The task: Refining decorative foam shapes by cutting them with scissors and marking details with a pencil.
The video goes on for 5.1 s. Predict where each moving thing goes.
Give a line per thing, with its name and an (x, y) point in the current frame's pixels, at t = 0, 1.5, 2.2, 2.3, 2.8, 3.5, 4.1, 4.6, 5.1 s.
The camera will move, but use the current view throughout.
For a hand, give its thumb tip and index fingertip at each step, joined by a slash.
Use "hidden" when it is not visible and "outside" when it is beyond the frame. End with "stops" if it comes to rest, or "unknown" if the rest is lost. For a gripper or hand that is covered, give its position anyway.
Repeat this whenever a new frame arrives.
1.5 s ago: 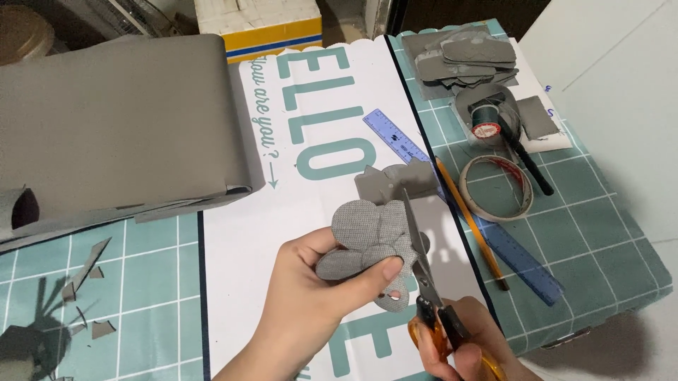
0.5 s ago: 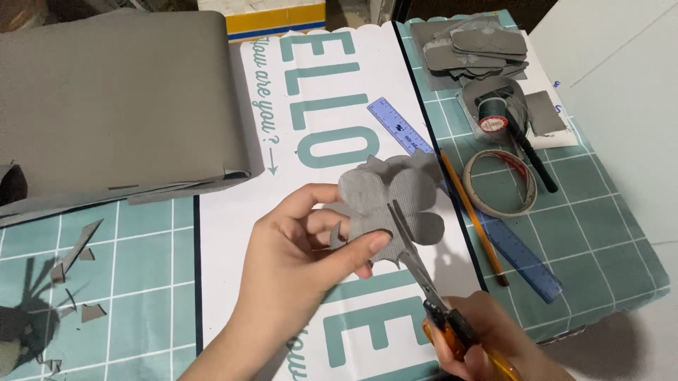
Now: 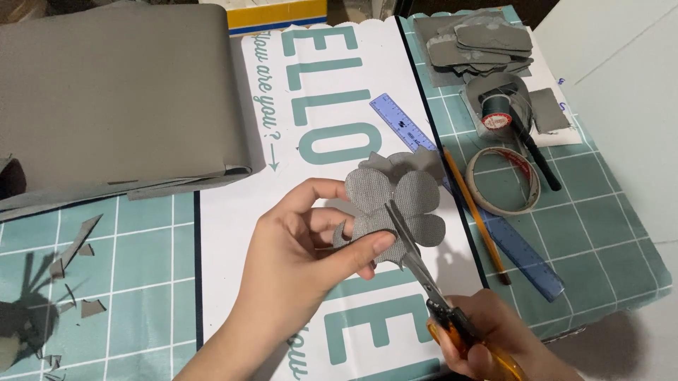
orange-handled scissors: (432, 291) (432, 292) (428, 290) (427, 289) (426, 284) (426, 282) (423, 278) (451, 284) (475, 269)
gray flower-like foam cutout: (390, 217) (390, 213) (385, 199) (386, 203) (383, 209) (383, 213) (382, 207) (260, 176) (207, 215)
left hand: (384, 242)/(353, 206) (370, 223)/(362, 199) (384, 237)/(377, 226) (388, 241)/(336, 250) (392, 247)/(390, 228) (396, 251)/(394, 233) (393, 244)/(393, 226) (250, 195)/(247, 204) (392, 267)/(383, 241)
right hand: (468, 329)/(451, 356) (457, 335)/(446, 341) (437, 346)/(429, 351) (435, 340)/(428, 351) (438, 333)/(424, 352) (447, 338)/(418, 349) (456, 334)/(415, 350) (489, 323)/(453, 324) (492, 303)/(490, 336)

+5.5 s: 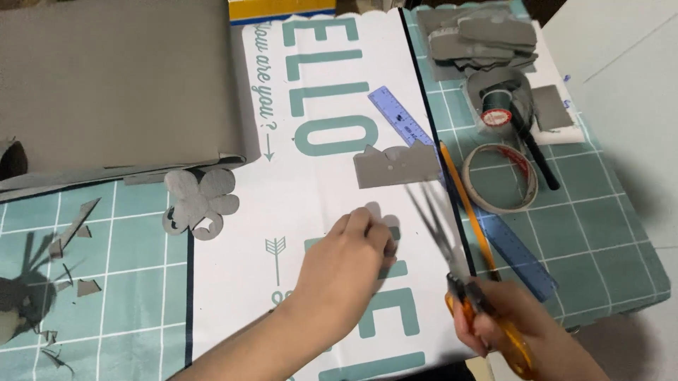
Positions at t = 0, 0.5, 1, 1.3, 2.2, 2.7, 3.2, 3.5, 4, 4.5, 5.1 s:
orange-handled scissors: (458, 271) (490, 236) (534, 209) (464, 224) (429, 284) stops
tiny gray foam piece: (395, 249) (408, 250) (414, 241) (405, 228) (401, 226) (401, 230) stops
left hand: (374, 267)/(378, 254) (406, 255)/(402, 252) (404, 243)/(406, 244) (396, 235)/(397, 234) (396, 234)/(397, 238) (395, 235)/(395, 238) (398, 234)/(397, 236) (399, 236)/(398, 239) (400, 237)/(398, 240) (395, 236)/(397, 233) (394, 236)/(394, 235)
right hand: (468, 305)/(472, 342) (421, 276)/(442, 272) (433, 245)/(457, 250) (437, 281)/(436, 290) (436, 295)/(428, 343) (434, 301)/(434, 338) (437, 326)/(432, 347) (436, 307)/(436, 340) (438, 322)/(438, 332) (445, 317)/(440, 329) (441, 331)/(443, 358)

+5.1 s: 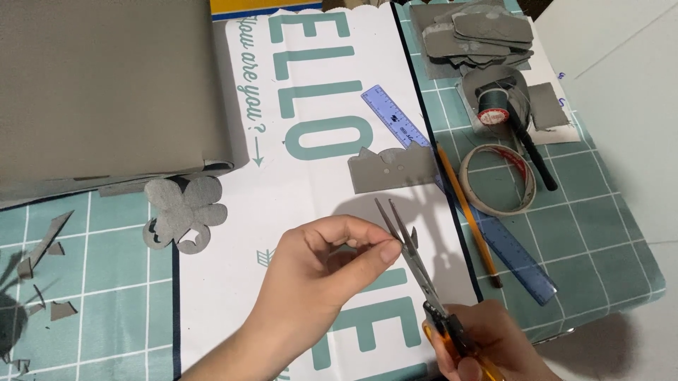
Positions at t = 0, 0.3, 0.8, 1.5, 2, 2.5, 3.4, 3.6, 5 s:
left hand: (395, 250)/(394, 248) (396, 249)/(395, 248) (404, 255)/(400, 255) (388, 242)/(390, 245) (396, 251)/(393, 258) (395, 251)/(392, 259) (398, 256)/(398, 259) (400, 256)/(399, 262) (399, 249)/(397, 229)
right hand: (446, 348)/(446, 373) (443, 346)/(441, 371) (418, 349)/(435, 351) (422, 322)/(425, 341) (431, 347)/(438, 375) (455, 351)/(449, 374) (455, 345)/(444, 376) (444, 319)/(450, 343) (425, 346)/(425, 352)

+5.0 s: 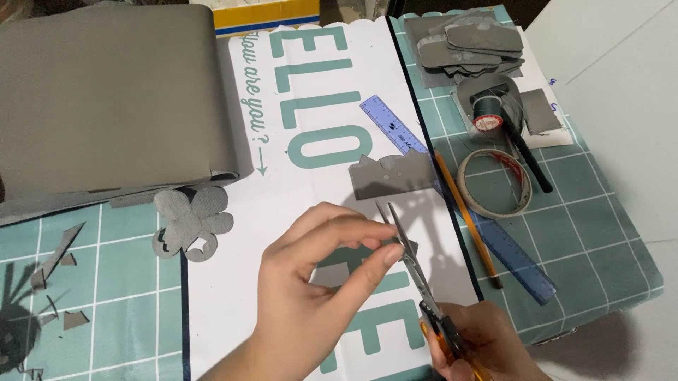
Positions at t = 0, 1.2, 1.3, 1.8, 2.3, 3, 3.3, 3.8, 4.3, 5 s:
orange-handled scissors: (428, 298) (428, 298) (428, 298) (430, 300) (428, 294) (421, 291) (420, 291) (433, 286) (496, 217) (468, 247)
tiny gray foam piece: (400, 240) (403, 247) (403, 247) (403, 248) (403, 243) (399, 240) (398, 237) (406, 256) (428, 276) (417, 272)
left hand: (398, 249)/(396, 231) (392, 249)/(391, 252) (392, 249)/(390, 250) (392, 250)/(391, 253) (392, 247)/(389, 245) (394, 250)/(394, 254) (393, 247)/(392, 252) (399, 258)/(396, 259) (419, 290)/(425, 282) (413, 275)/(412, 279)
right hand: (427, 345)/(428, 353) (422, 359)/(431, 370) (426, 357)/(431, 370) (437, 356)/(441, 375) (434, 350)/(435, 364) (425, 352)/(433, 347) (417, 340)/(437, 350) (445, 334)/(445, 360) (438, 281)/(438, 273) (445, 310)/(435, 327)

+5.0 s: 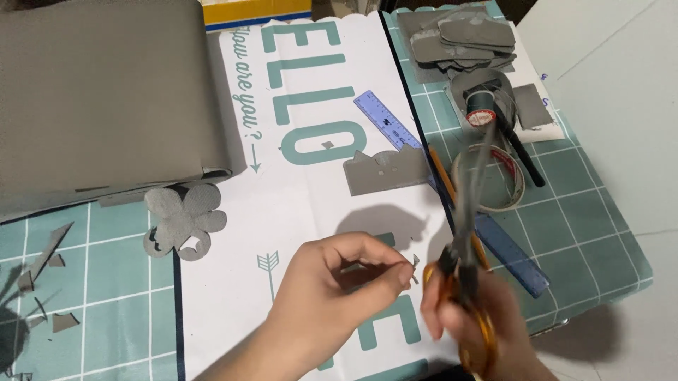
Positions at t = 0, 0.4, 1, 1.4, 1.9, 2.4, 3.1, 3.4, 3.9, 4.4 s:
orange-handled scissors: (463, 241) (424, 296) (421, 293) (421, 293) (422, 296) (423, 296) (428, 302) (433, 301) (466, 270) (499, 234)
tiny gray foam piece: (413, 268) (411, 265) (410, 267) (408, 266) (406, 267) (404, 260) (403, 260) (406, 263) (410, 267) (420, 286)
left hand: (409, 271)/(408, 275) (405, 264)/(400, 272) (404, 264)/(401, 271) (402, 263)/(401, 270) (399, 264)/(399, 272) (394, 260)/(393, 267) (397, 260)/(397, 269) (400, 264)/(398, 274) (405, 270)/(401, 279) (414, 278)/(415, 291)
right hand: (442, 305)/(431, 322) (417, 304)/(413, 349) (422, 302)/(413, 347) (421, 312)/(419, 347) (424, 329)/(422, 354) (424, 351)/(426, 359) (425, 355)/(436, 366) (441, 354)/(448, 371) (451, 322)/(450, 321) (434, 288)/(434, 291)

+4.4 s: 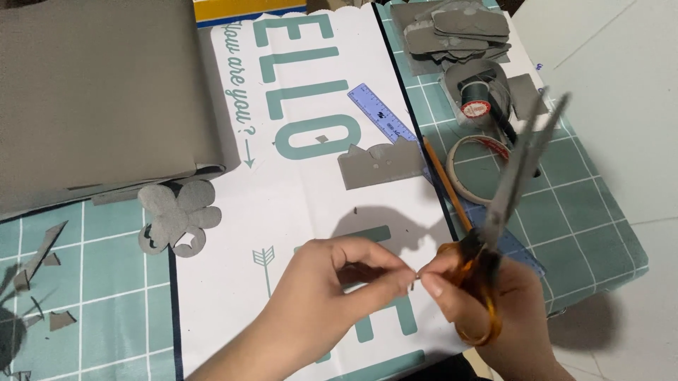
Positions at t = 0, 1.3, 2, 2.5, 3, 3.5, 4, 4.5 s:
orange-handled scissors: (493, 225) (422, 289) (421, 291) (490, 218) (496, 197) (466, 193) (473, 213) (456, 237)
tiny gray foam piece: (415, 278) (396, 248) (392, 246) (405, 247) (410, 255) (411, 264) (396, 245) hidden
left hand: (409, 270)/(409, 284) (385, 248)/(387, 255) (384, 245)/(384, 253) (393, 249)/(394, 249) (398, 253)/(406, 252) (404, 259)/(410, 254) (391, 241)/(394, 243) (395, 179)/(397, 177)
right hand: (429, 280)/(429, 283) (419, 340)/(441, 352) (422, 332)/(444, 346) (433, 272)/(418, 267) (423, 256)/(426, 270) (418, 257)/(450, 295) (431, 266)/(428, 276) (424, 280)/(421, 278)

